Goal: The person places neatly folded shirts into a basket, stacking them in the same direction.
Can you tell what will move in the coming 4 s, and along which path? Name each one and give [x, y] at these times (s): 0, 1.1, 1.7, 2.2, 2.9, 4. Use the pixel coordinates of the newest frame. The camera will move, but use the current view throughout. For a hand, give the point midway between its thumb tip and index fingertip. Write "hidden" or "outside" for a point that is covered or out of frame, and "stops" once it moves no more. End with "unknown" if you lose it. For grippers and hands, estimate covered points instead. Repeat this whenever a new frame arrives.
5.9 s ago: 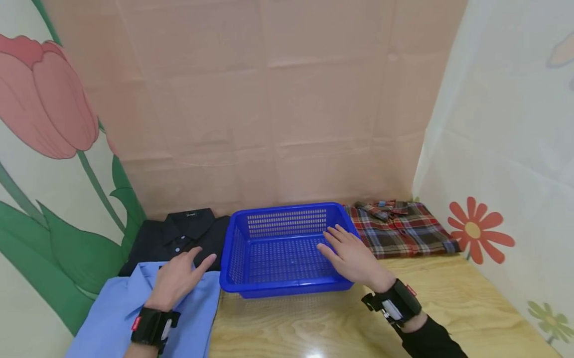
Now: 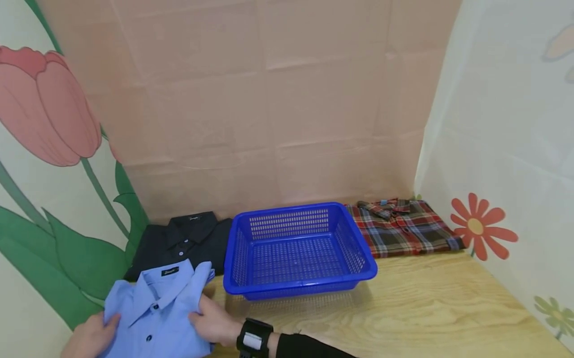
light blue folded shirt: [154, 318] [149, 300] [170, 278] [198, 261] [232, 252] [276, 243]
left hand: [126, 316] [110, 293] [134, 272] [167, 249] [209, 235] [255, 231]
right hand: [200, 307] [205, 284] [220, 256] [248, 244] [280, 236] [325, 227]

